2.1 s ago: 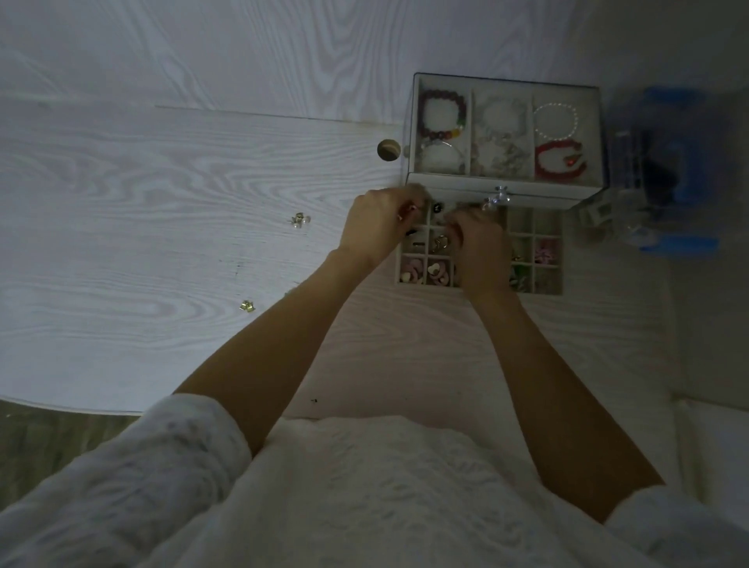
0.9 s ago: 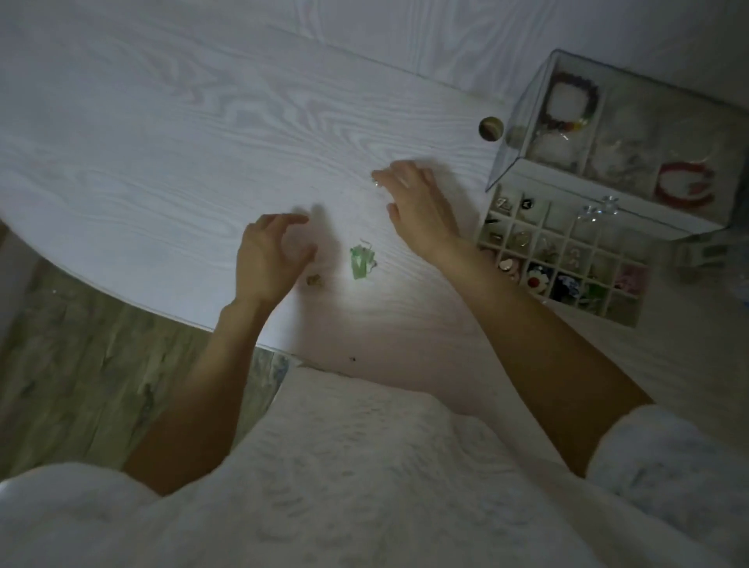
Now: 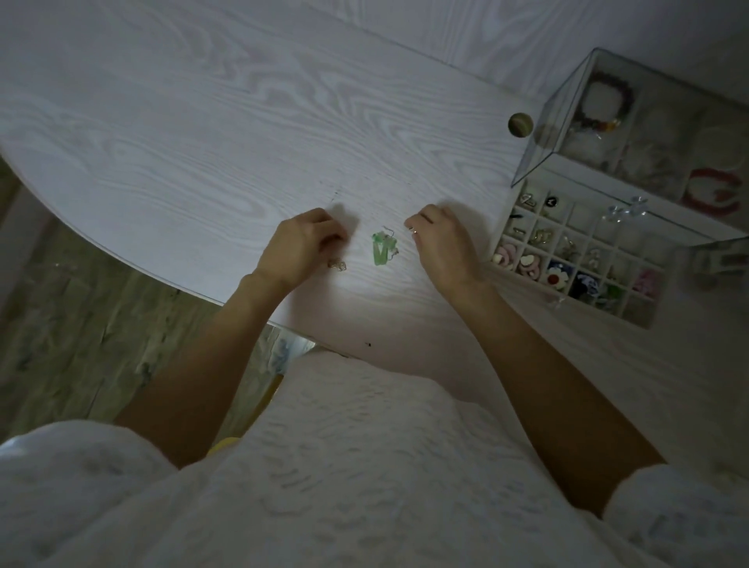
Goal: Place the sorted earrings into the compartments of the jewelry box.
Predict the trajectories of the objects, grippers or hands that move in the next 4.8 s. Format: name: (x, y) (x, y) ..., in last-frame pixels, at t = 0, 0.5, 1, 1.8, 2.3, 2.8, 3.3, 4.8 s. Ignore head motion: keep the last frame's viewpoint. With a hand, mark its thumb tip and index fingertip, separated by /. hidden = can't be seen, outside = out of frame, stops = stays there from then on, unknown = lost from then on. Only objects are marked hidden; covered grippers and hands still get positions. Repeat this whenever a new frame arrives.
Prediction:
green dangling earrings: (384, 247) (384, 247) (384, 247) (384, 247) (384, 247) (384, 247) hidden (409, 273)
silver pearl earrings: (413, 232) (414, 233) (481, 245) (570, 223) stops
gold earrings: (337, 265) (337, 265) (337, 265) (337, 265) (337, 265) (337, 265) hidden (378, 273)
left hand: (337, 244)/(340, 239) (332, 234)/(337, 224) (361, 228)/(367, 223) (531, 226)/(538, 227) (593, 244)/(609, 243) (611, 253)/(616, 245) (433, 250)/(436, 246) (374, 276)/(375, 272)
right hand: (430, 238)/(412, 226) (430, 241)/(415, 234) (478, 245)/(470, 235) (577, 245)/(578, 227) (627, 272)/(620, 258) (623, 280)/(625, 257) (504, 295)/(490, 284) (406, 276)/(406, 263)

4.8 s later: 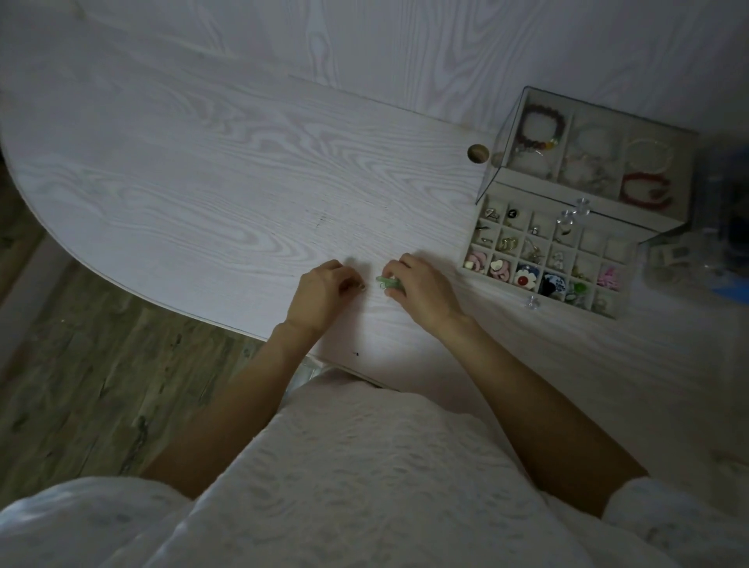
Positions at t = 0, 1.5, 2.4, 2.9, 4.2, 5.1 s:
green dangling earrings: (390, 283) (411, 288) (624, 325) hidden hidden (621, 246)
gold earrings: (362, 286) hidden hidden hidden (593, 247) (593, 247)
left hand: (358, 289)/(359, 286) (381, 275)/(384, 271) (576, 246)/(591, 244) (568, 271)/(573, 256) (560, 299)/(570, 246) (559, 298)/(570, 248)
right hand: (388, 287)/(387, 275) (422, 289)/(416, 291) (630, 323)/(629, 314) (629, 255)/(624, 253) (613, 259)/(616, 250) (609, 260)/(605, 256)

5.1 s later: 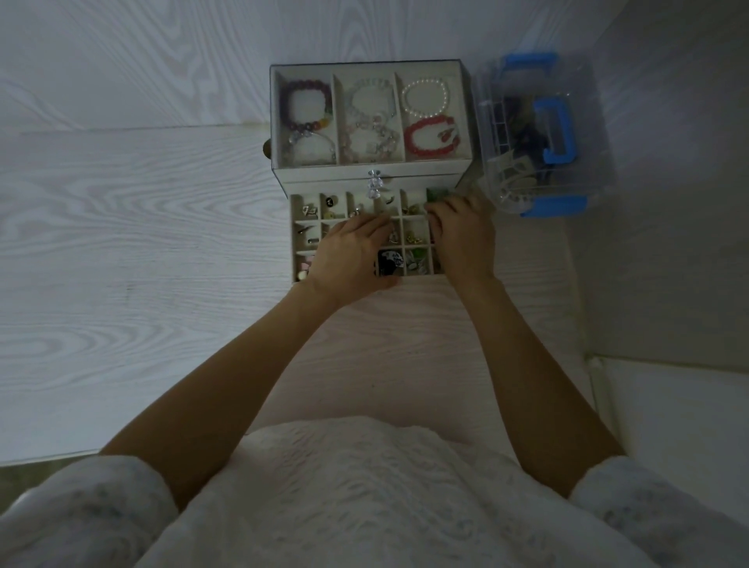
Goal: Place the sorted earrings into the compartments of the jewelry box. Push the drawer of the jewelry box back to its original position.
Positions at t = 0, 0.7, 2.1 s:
jewelry box drawer with compartments: (376, 234) (376, 234) (374, 198)
left hand: (399, 273)/(393, 218) (336, 254)/(325, 233) (301, 210)/(287, 190)
right hand: (434, 214)/(431, 211) (451, 260)/(458, 234) (407, 233)/(423, 204)

